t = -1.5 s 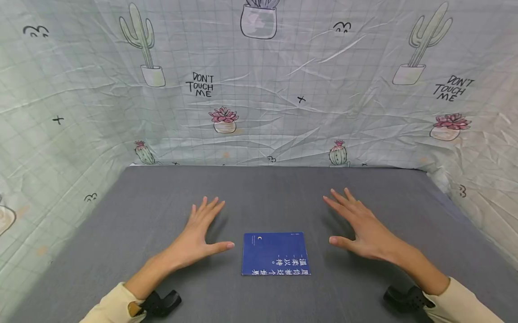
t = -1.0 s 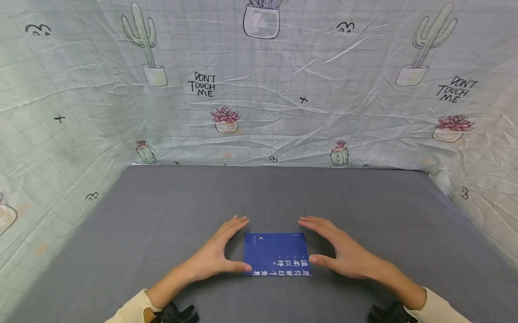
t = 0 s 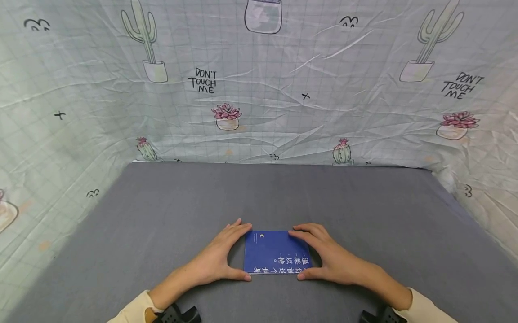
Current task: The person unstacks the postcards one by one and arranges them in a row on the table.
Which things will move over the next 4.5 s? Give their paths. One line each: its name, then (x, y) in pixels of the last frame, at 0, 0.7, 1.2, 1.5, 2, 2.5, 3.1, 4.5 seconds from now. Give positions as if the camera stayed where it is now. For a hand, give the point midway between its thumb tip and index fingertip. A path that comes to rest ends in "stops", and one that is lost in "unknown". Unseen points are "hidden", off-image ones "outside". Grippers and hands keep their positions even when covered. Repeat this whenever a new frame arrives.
blue postcard: (277, 252) (277, 248) (276, 241) (270, 234) (263, 224) (251, 211) (238, 194) (215, 177)
left hand: (249, 252) (251, 250) (251, 242) (244, 235) (237, 225) (228, 211) (216, 195) (199, 178)
right hand: (291, 256) (292, 251) (292, 245) (292, 242) (287, 227) (274, 214) (259, 197) (231, 181)

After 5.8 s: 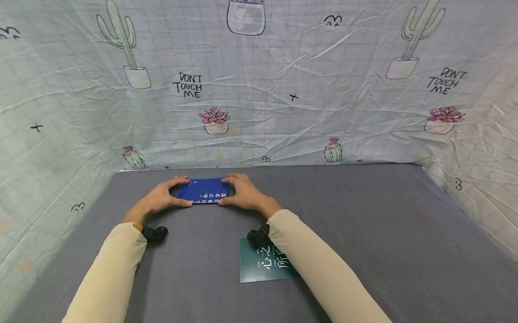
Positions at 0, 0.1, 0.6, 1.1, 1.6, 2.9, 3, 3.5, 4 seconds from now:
right hand: (218, 191) (218, 191) (218, 194) (218, 194) (218, 194) (221, 191) (224, 190) (238, 195) (255, 223)

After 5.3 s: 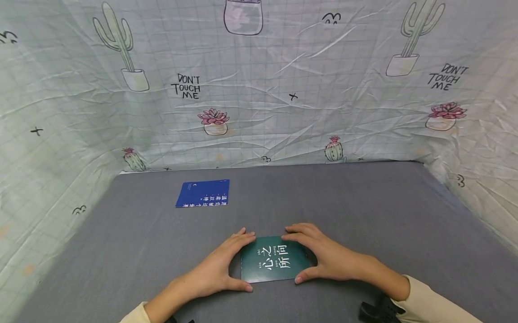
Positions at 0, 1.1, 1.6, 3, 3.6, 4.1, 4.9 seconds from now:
green postcard with four large characters: (275, 257) (276, 257) (275, 256) (271, 224) (268, 208) (264, 202) (261, 191)
left hand: (254, 262) (253, 260) (254, 261) (247, 227) (243, 212) (241, 206) (239, 196)
right hand: (287, 258) (287, 260) (286, 259) (293, 229) (290, 213) (284, 206) (279, 195)

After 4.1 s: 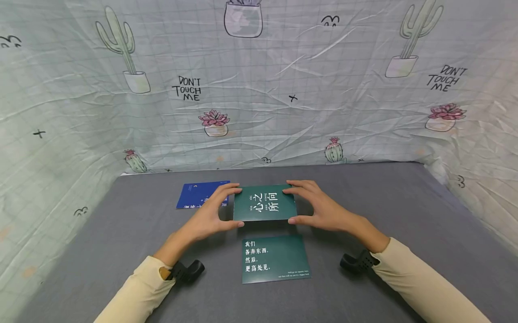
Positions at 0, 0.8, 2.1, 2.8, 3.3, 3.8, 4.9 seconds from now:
green postcard with four large characters: (265, 203) (261, 193) (254, 192) stops
left hand: (241, 207) (239, 197) (234, 194) (234, 194) unknown
right hand: (285, 207) (279, 196) (271, 194) stops

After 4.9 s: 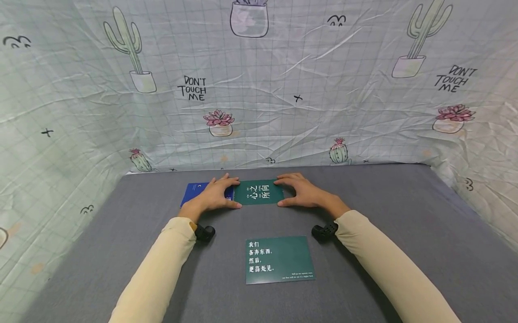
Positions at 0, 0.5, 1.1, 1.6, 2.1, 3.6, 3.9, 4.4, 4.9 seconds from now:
left hand: (238, 194) (238, 189) (242, 209) (253, 247) (255, 258) unknown

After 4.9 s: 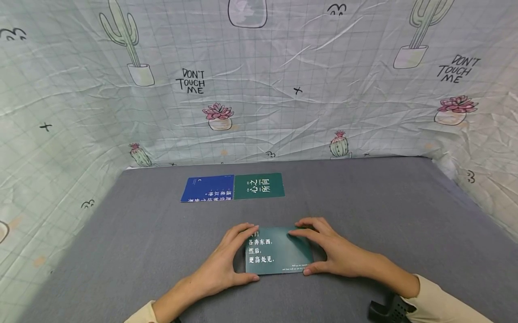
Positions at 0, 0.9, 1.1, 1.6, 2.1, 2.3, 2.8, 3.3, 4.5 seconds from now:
green postcard with four lines of text: (279, 249) (288, 226) (292, 219) (303, 203) (308, 192) (309, 187) stops
left hand: (257, 253) (264, 231) (267, 223) (277, 207) (283, 196) (285, 191) (289, 183) stops
right hand: (295, 253) (307, 232) (311, 225) (321, 209) (324, 197) (325, 193) (324, 186) stops

